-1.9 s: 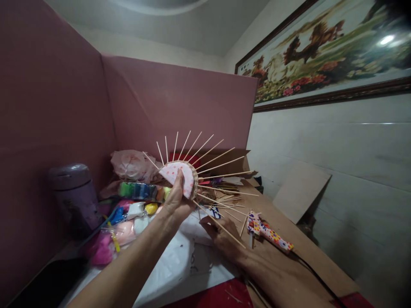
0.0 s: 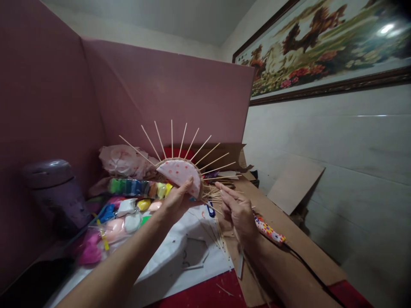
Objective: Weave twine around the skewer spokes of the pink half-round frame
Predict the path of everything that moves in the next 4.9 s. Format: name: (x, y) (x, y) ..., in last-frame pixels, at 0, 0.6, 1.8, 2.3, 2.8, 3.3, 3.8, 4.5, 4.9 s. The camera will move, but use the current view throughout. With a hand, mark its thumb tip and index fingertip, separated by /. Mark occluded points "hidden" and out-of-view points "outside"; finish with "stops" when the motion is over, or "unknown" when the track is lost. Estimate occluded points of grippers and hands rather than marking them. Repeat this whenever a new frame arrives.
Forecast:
pink half-round frame with skewer spokes: (182, 175) (184, 175) (161, 167) (159, 165) (174, 171) (187, 180) (179, 177) (174, 172) (186, 179)
length of tan twine: (217, 186) (213, 190) (213, 195) (225, 192) (235, 184) stops
left hand: (195, 180)/(198, 179) (203, 195)/(198, 193) (180, 177)/(180, 176) (177, 175)/(176, 173) (188, 188)/(189, 185) (200, 196)/(198, 193) (191, 188)/(189, 187) (183, 184)/(185, 180) (189, 195)/(191, 191)
right hand: (220, 192)/(214, 183) (216, 198)/(211, 187) (214, 194)/(215, 202) (224, 190)/(224, 197) (235, 183)/(235, 186) (236, 182)/(236, 185) (237, 182)/(237, 186) (235, 183)/(235, 187) (234, 183)/(234, 185)

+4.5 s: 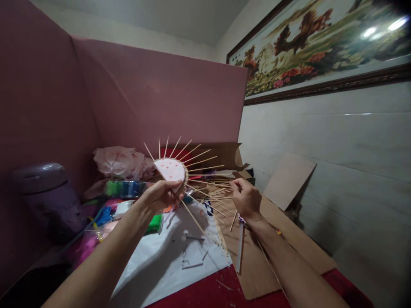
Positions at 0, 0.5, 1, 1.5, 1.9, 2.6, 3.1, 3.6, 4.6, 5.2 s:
pink half-round frame with skewer spokes: (171, 173) (184, 180) (195, 184) (191, 180) (183, 172) (187, 172) (204, 167) (251, 158) (232, 177) (228, 181)
length of tan twine: (231, 183) (231, 182) (234, 181) (235, 180) (232, 182) (202, 179) (202, 189) (194, 190) (190, 196) (186, 185)
left hand: (181, 184)/(183, 180) (187, 194)/(189, 190) (197, 197)/(199, 200) (197, 193)/(197, 194) (191, 186)/(190, 184) (193, 186)/(190, 193) (222, 198)/(218, 202) (202, 184)/(197, 197) (193, 199)/(190, 200) (188, 188)/(187, 190)
right hand: (232, 182)/(232, 186) (231, 181)/(231, 184) (233, 180)/(235, 183) (235, 178)/(237, 181) (233, 181)/(233, 183) (202, 177)/(199, 186) (193, 176)/(200, 188) (253, 167)/(245, 166) (233, 184)/(228, 180) (228, 189)/(223, 184)

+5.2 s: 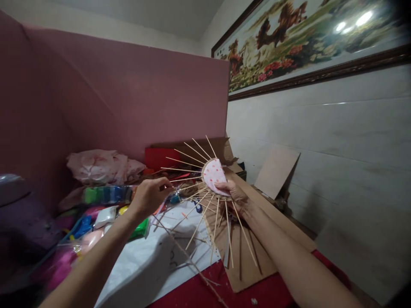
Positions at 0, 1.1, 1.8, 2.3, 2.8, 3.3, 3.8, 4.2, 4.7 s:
pink half-round frame with skewer spokes: (214, 177) (220, 175) (204, 186) (203, 189) (203, 191) (207, 186) (212, 184) (213, 183) (209, 183)
length of tan twine: (171, 186) (166, 202) (164, 180) (164, 181) (163, 182) (161, 181) (156, 178) (155, 179) (157, 184)
left hand: (173, 188)/(172, 190) (168, 202)/(163, 207) (165, 179)/(164, 183) (165, 178)/(165, 182) (166, 181)/(165, 183) (165, 182)/(162, 183) (160, 177)/(157, 179) (159, 177)/(156, 182) (164, 181)/(160, 186)
right hand: (214, 186)/(210, 180) (218, 182)/(219, 180) (208, 199)/(200, 192) (207, 202)/(200, 192) (206, 202)/(199, 197) (210, 196)/(202, 189) (213, 190)/(207, 183) (214, 189)/(208, 183) (213, 192)/(206, 186)

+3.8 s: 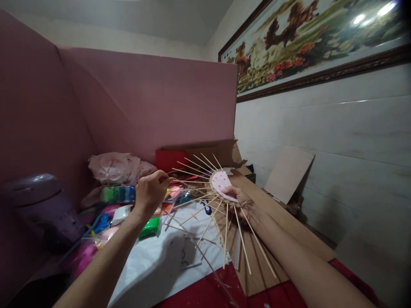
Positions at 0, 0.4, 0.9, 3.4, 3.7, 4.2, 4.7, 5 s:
length of tan twine: (168, 179) (167, 179) (169, 185) (167, 188) (167, 188) (168, 193) (166, 195) (168, 189)
left hand: (172, 178)/(168, 180) (170, 178)/(168, 182) (175, 182)/(171, 186) (169, 189)/(164, 193) (170, 187)/(164, 191) (170, 193)/(164, 196) (170, 197)/(163, 199) (170, 191)/(166, 192)
right hand: (223, 191)/(216, 185) (224, 190)/(217, 185) (223, 194)/(216, 187) (224, 180)/(218, 179) (221, 189)/(217, 185) stops

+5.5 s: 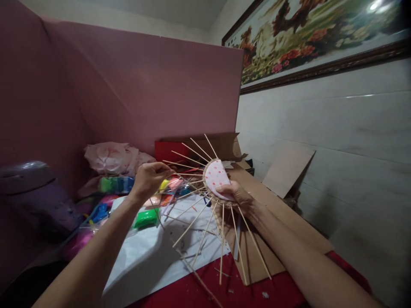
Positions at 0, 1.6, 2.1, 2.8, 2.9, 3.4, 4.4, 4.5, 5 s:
pink half-round frame with skewer spokes: (216, 180) (229, 175) (233, 172) (233, 171) (234, 172) (230, 174) (219, 180) (215, 182) (211, 191)
length of tan twine: (170, 172) (151, 167) (123, 167) (152, 174) (155, 174) (161, 180) (135, 181) (132, 181) (168, 180)
left hand: (175, 172)/(172, 173) (155, 166)/(152, 167) (124, 165)/(119, 165) (156, 174)/(156, 176) (156, 178)/(158, 174) (160, 182)/(162, 176) unknown
right hand: (217, 190)/(212, 185) (233, 184)/(224, 177) (235, 180)/(226, 174) (235, 178)/(229, 175) (235, 178)/(230, 175) (230, 179)/(226, 174) (219, 184)/(217, 180) (216, 186)/(214, 181) (211, 189)/(209, 183)

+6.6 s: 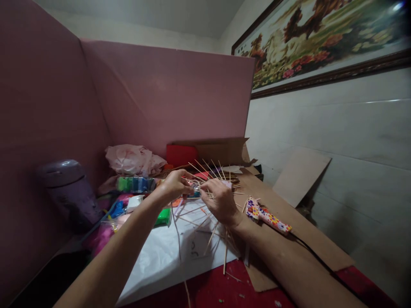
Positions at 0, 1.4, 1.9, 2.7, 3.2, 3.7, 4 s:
pink half-round frame with skewer spokes: (222, 192) (222, 192) (221, 194) (223, 183) (235, 173) (237, 172) (226, 176)
length of tan twine: (193, 185) (184, 184) (170, 191) (171, 191) (149, 184) (169, 179) (192, 176)
left hand: (199, 192)/(198, 183) (188, 185)/(178, 192) (168, 194)/(167, 197) (168, 197)/(170, 199) (149, 185)/(148, 185) (173, 184)/(173, 180) (197, 177)/(201, 175)
right hand: (201, 191)/(200, 191) (210, 209)/(211, 215) (220, 188)/(228, 188) (224, 178)/(223, 179) (236, 167)/(235, 167) (236, 166)/(233, 166) (226, 169)/(223, 171)

